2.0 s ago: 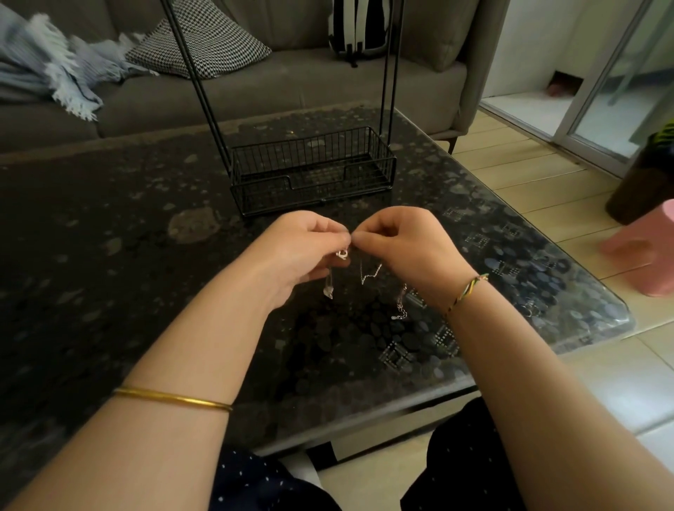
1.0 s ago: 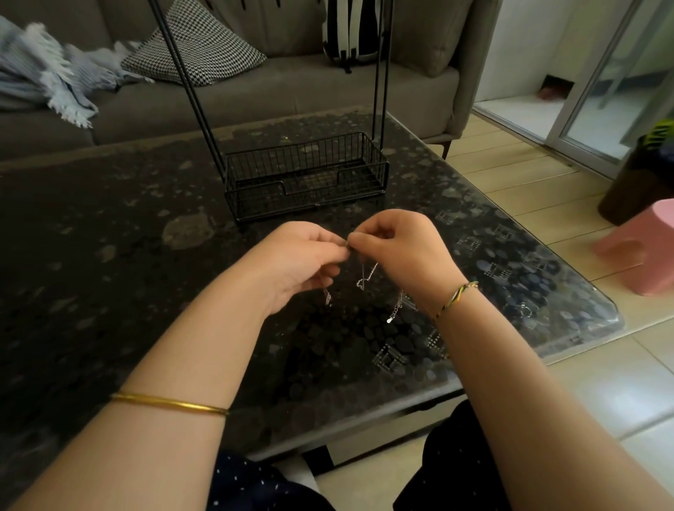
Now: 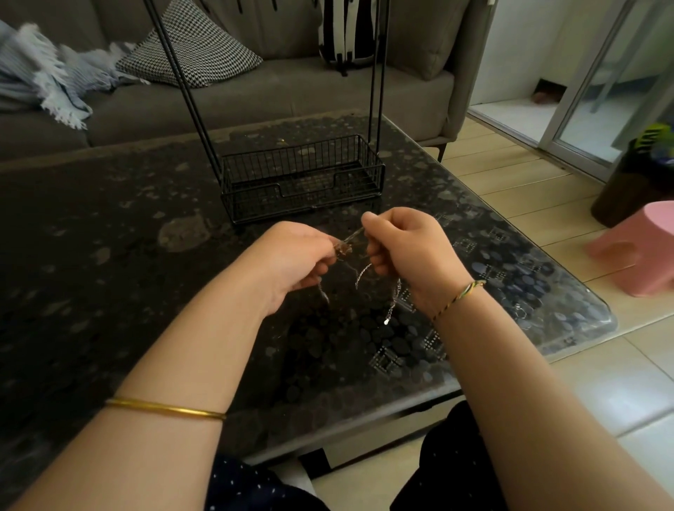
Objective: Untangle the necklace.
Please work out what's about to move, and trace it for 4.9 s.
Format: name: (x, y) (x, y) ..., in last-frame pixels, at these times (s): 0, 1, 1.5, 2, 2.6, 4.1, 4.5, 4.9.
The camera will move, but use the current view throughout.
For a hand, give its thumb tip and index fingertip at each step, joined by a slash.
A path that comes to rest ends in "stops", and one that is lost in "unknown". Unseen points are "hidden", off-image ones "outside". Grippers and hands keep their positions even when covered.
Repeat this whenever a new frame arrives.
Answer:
tangled silver chain necklace: (347, 250) (336, 232) (340, 243) (339, 238) (345, 248) (356, 246) (345, 252) (341, 263)
left hand: (330, 252)/(348, 245) (313, 223)/(327, 211) (317, 245)/(337, 230) (314, 229)/(324, 239) (317, 249)/(318, 258) (328, 231)/(336, 241) (321, 222)/(335, 227) (330, 221)/(343, 233)
right hand: (363, 211)/(366, 233) (366, 234)/(364, 243) (385, 220)/(370, 225) (389, 224)/(377, 222) (411, 201)/(392, 219) (407, 223)/(406, 227) (377, 228)/(390, 230) (362, 211)/(382, 223)

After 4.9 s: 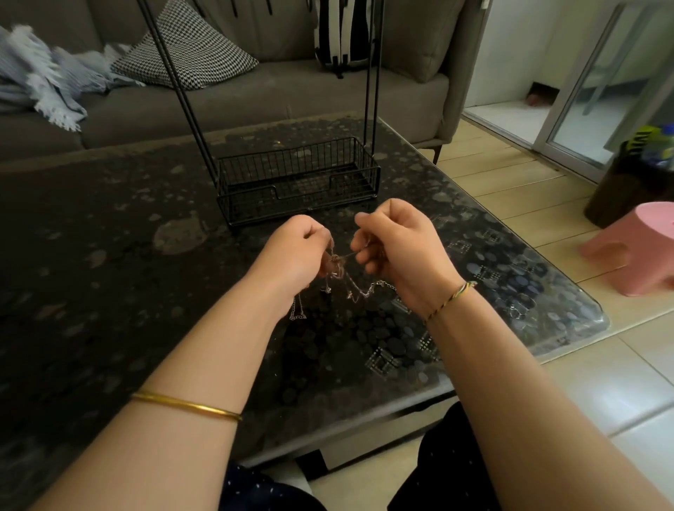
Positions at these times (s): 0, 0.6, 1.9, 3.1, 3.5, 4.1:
tangled silver chain necklace: (336, 267) (329, 258) (339, 245) (339, 247) (342, 250) (346, 244)
left hand: (325, 224)/(337, 236) (318, 220)/(329, 228) (329, 234)/(331, 240) (332, 242)/(339, 236) (338, 244)/(341, 239) (332, 242)/(344, 243)
right hand: (357, 214)/(376, 226) (331, 256)/(330, 262) (340, 243)/(342, 242) (350, 233)/(346, 233) (352, 232)/(347, 233) (353, 227)/(347, 229)

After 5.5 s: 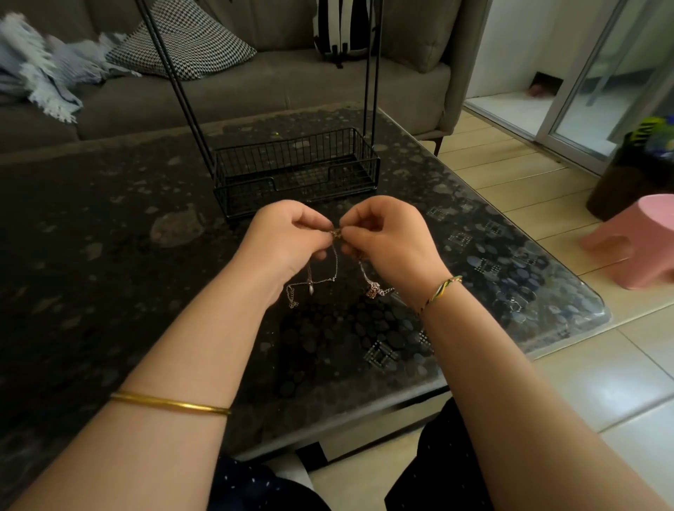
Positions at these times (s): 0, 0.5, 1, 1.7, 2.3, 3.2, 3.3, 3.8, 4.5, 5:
left hand: (330, 238)/(333, 225) (328, 238)/(330, 232) (327, 235)/(331, 228) (325, 234)/(333, 230) (341, 240)/(345, 231) (328, 227)/(334, 224) (332, 232)/(342, 225) (325, 230)/(337, 227) (333, 234)/(344, 238) (323, 228)/(335, 225)
right hand: (345, 228)/(341, 224) (353, 235)/(342, 226) (342, 228)/(339, 231) (347, 228)/(343, 239) (350, 228)/(346, 244) (353, 222)/(346, 228) (353, 222)/(347, 226) (352, 234)/(353, 222) (349, 221)/(346, 221) (351, 227)/(349, 228)

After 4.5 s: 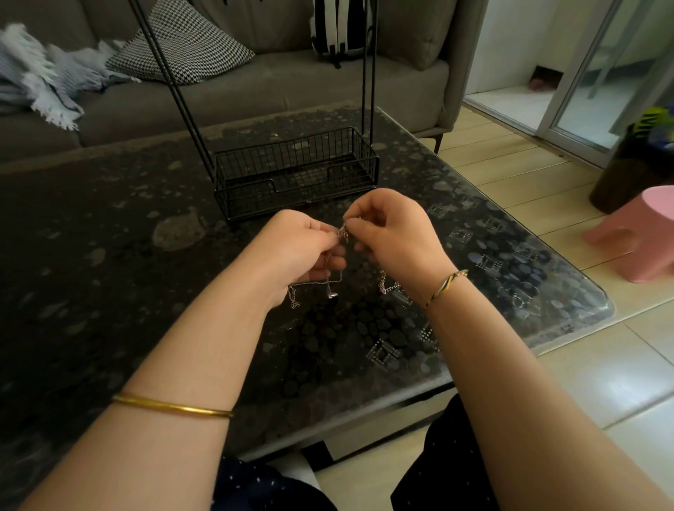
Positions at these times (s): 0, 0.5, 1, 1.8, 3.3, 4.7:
left hand: (333, 233)/(344, 237) (323, 228)/(335, 224) (342, 237)/(346, 235) (339, 248)/(352, 242) (335, 231)/(340, 234) (333, 242)/(336, 240)
right hand: (349, 220)/(346, 220) (351, 226)/(349, 227) (350, 220)/(348, 220) (354, 219)/(353, 218) (339, 222)/(337, 226) (346, 230)/(344, 244)

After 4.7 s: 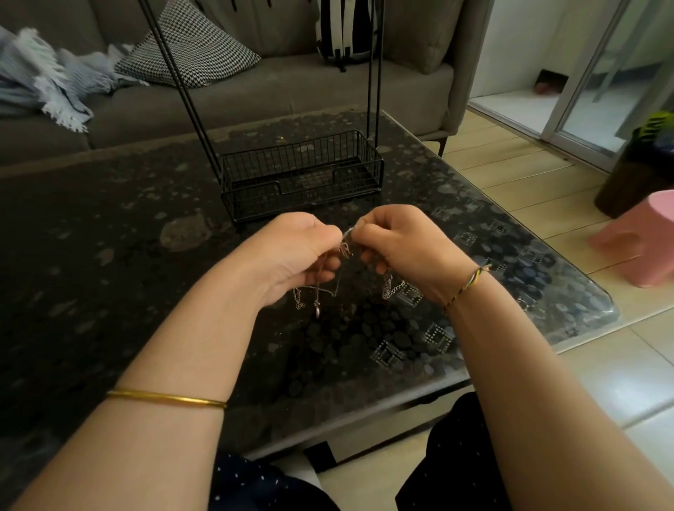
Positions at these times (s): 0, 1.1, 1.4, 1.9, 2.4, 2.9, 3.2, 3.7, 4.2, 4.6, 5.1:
left hand: (338, 244)/(341, 242) (327, 236)/(338, 230) (327, 232)/(337, 228) (328, 233)/(335, 228) (326, 236)/(345, 237) (339, 232)/(346, 235) (330, 226)/(337, 228) (331, 227)/(335, 224) (338, 242)/(344, 238) (333, 231)/(341, 226) (333, 237)/(342, 233)
right hand: (352, 231)/(349, 245) (355, 220)/(344, 224) (346, 233)/(331, 237) (340, 233)/(337, 238) (358, 222)/(353, 232) (352, 224)/(347, 231) (351, 231)/(351, 235) (339, 228)/(336, 240) (351, 225)/(344, 241) (345, 224)/(340, 246) (350, 223)/(348, 241)

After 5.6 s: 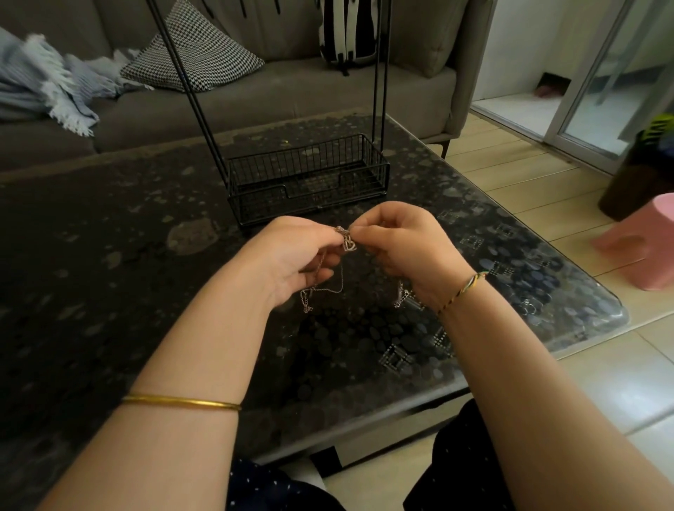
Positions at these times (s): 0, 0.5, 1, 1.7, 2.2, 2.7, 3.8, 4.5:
left hand: (343, 240)/(351, 240) (341, 241)/(345, 236) (329, 236)/(339, 233) (339, 231)/(345, 229) (332, 238)/(344, 225) (336, 239)/(338, 219) (329, 254)/(340, 228) (333, 227)/(341, 225)
right hand: (350, 231)/(354, 233) (363, 219)/(363, 225) (365, 213)/(362, 220) (364, 217)/(361, 225) (373, 224)/(364, 216) (340, 233)/(343, 239) (368, 219)/(369, 218) (373, 221)/(370, 224)

